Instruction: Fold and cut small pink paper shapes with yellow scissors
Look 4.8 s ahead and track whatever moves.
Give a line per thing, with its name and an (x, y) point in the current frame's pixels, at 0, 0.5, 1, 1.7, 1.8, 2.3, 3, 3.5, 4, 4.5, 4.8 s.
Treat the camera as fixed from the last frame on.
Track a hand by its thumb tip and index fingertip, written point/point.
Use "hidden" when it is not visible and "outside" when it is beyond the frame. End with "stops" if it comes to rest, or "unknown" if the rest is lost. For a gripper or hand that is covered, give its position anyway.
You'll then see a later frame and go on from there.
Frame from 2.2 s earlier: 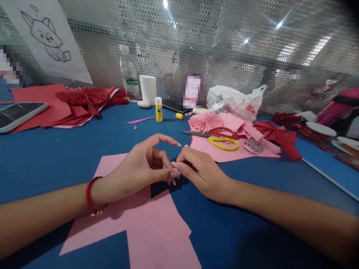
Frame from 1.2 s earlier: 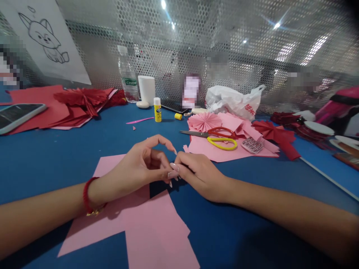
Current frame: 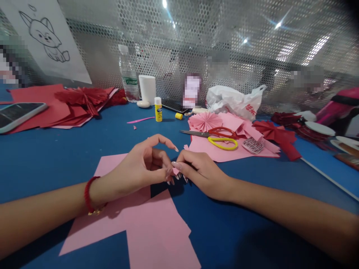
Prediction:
small folded pink paper piece: (176, 171) (175, 170) (173, 172) (177, 166) (177, 164) (176, 162) (175, 161) (176, 162) (175, 164) (174, 161) (174, 158)
left hand: (176, 172)/(173, 151) (176, 171)/(174, 151) (182, 178)/(178, 151) (178, 167)/(181, 140) (178, 168)/(181, 141) (177, 162)/(182, 145) (173, 158)/(174, 145) (176, 160)/(176, 147) (175, 161)/(175, 145) (176, 162)/(168, 149) (177, 158)/(166, 147)
right hand: (175, 162)/(181, 174) (175, 161)/(182, 172) (175, 164)/(180, 174) (177, 158)/(183, 170) (178, 156)/(185, 170) (177, 161)/(181, 172) (185, 165)/(181, 166) (182, 165)/(179, 168) (179, 166)/(178, 170) (175, 162)/(178, 162) (175, 160)/(178, 160)

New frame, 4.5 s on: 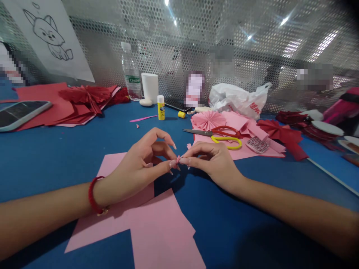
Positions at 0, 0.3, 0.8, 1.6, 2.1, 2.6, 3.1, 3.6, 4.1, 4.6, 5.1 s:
small folded pink paper piece: (178, 160) (178, 157) (179, 158) (179, 160) (178, 164) (177, 165) (176, 168) (177, 172) (178, 175) (177, 179) (178, 178)
left hand: (180, 161)/(172, 148) (181, 157)/(170, 146) (180, 156)/(172, 143) (180, 161)/(174, 147) (183, 166)/(175, 147) (183, 161)/(171, 145) (182, 175)/(171, 152) (183, 179)/(169, 153) (187, 186)/(170, 155) (188, 180)/(184, 154) (187, 177)/(181, 155)
right hand: (179, 161)/(182, 161) (179, 159)/(182, 159) (179, 159)/(182, 161) (178, 160)/(183, 161) (178, 161)/(180, 161) (177, 162)/(180, 163) (173, 162)/(183, 172) (178, 163)/(187, 174) (178, 167)/(185, 179) (175, 170)/(182, 180) (177, 170)/(183, 181)

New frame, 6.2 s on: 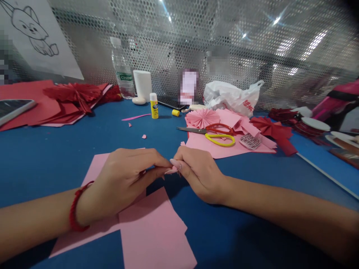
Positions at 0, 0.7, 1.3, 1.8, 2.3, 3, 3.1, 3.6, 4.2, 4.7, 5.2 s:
small folded pink paper piece: (174, 169) (175, 166) (174, 169) (174, 168) (174, 170) (171, 171) (171, 170) (174, 167) (171, 171) (165, 154) (158, 144)
scissors with yellow and red handles: (209, 132) (209, 132) (209, 132) (209, 132) (209, 132) (209, 132) (209, 132) (209, 132) (209, 132) (209, 132) (194, 132)
left hand: (172, 163)/(170, 172) (171, 164)/(170, 175) (169, 166)/(172, 174) (170, 166)/(172, 175) (172, 168)/(169, 182) (177, 173)/(171, 181) (176, 173)/(171, 181) (178, 175)/(171, 182) (179, 174)/(167, 185) (174, 159)/(166, 168) (166, 147)/(163, 153)
right hand: (175, 160)/(179, 172) (176, 153)/(182, 168) (175, 159)/(185, 169) (175, 161)/(184, 170) (173, 164)/(184, 174) (171, 164)/(178, 173) (171, 163)/(178, 172) (172, 155)/(179, 168) (165, 163)/(177, 173) (199, 129)/(199, 126) (197, 138)/(208, 139)

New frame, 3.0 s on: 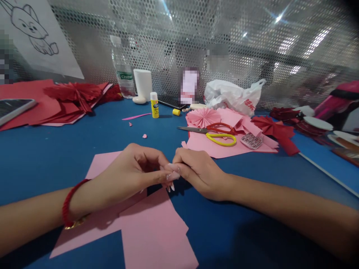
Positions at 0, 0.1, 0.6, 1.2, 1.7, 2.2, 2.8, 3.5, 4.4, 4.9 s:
small folded pink paper piece: (172, 171) (172, 170) (175, 167) (172, 171) (166, 154) (159, 144) (143, 128) (143, 132) (147, 133) (152, 133)
scissors with yellow and red handles: (210, 132) (210, 132) (210, 132) (210, 132) (210, 132) (195, 131) (177, 143) hidden (168, 152) (182, 150)
left hand: (178, 173)/(172, 181) (177, 173)/(172, 181) (179, 175)/(171, 182) (180, 174)/(168, 186) (175, 159)/(166, 168) (166, 146)/(163, 153) (157, 133)/(152, 139) (157, 138)/(151, 145) (160, 138)/(151, 148) (158, 136)/(151, 147)
right hand: (172, 164)/(179, 173) (172, 163)/(179, 172) (173, 155)/(180, 168) (166, 163)/(178, 174) (200, 129)/(200, 126) (198, 137)/(209, 139) (167, 169)/(188, 156) (160, 190)/(195, 169) (172, 176)/(209, 169) (178, 168)/(209, 172)

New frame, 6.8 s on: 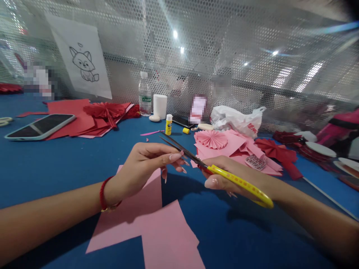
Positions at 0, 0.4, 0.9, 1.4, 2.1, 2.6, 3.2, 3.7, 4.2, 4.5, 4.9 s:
small folded pink paper piece: (182, 152) (182, 153) (181, 153) (180, 152) (180, 151) (180, 151) (180, 154) (184, 160) (188, 178) (187, 181) (188, 181)
scissors with yellow and red handles: (209, 167) (210, 168) (210, 168) (208, 167) (207, 168) (206, 168) (207, 166) (211, 153) stops
left hand: (183, 155)/(183, 158) (183, 154)/(184, 158) (181, 155)/(184, 159) (179, 154)/(182, 158) (181, 153)/(182, 157) (181, 153)/(182, 159) (182, 155)/(181, 160) (186, 160)/(186, 167) (182, 178)/(189, 186) (176, 184)/(195, 189) (181, 186)/(193, 188)
right hand: (200, 188)/(213, 183) (198, 184)/(216, 183) (197, 184)/(215, 183) (199, 189)/(210, 183) (191, 185)/(218, 182) (191, 185)/(218, 183) (193, 181)/(220, 180) (211, 156)/(219, 153) (189, 179)/(188, 192) (191, 182)/(190, 191) (191, 184)/(190, 189)

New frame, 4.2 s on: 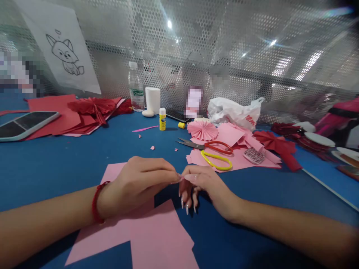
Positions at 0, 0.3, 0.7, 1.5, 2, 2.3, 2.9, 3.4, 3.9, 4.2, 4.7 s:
small folded pink paper piece: (181, 177) (181, 180) (182, 180) (183, 180) (190, 204) (190, 204) (191, 206) (190, 207) (193, 206) stops
left hand: (174, 177)/(182, 186) (168, 184)/(188, 189) (172, 186)/(186, 188) (176, 176)/(185, 185) (178, 179)/(183, 175) (173, 172)/(177, 170) (175, 172)/(177, 171) (176, 172)/(178, 174) (177, 187)/(176, 194) (176, 186)/(176, 193) (175, 185)/(177, 191)
right hand: (182, 179)/(181, 192) (184, 182)/(184, 190) (184, 183)/(184, 189) (186, 187)/(188, 189) (190, 181)/(191, 186) (199, 198)/(194, 193) (197, 207)/(194, 203) (198, 205)/(195, 208) (197, 212)/(192, 204) (199, 210)/(194, 204) (198, 209)/(196, 208)

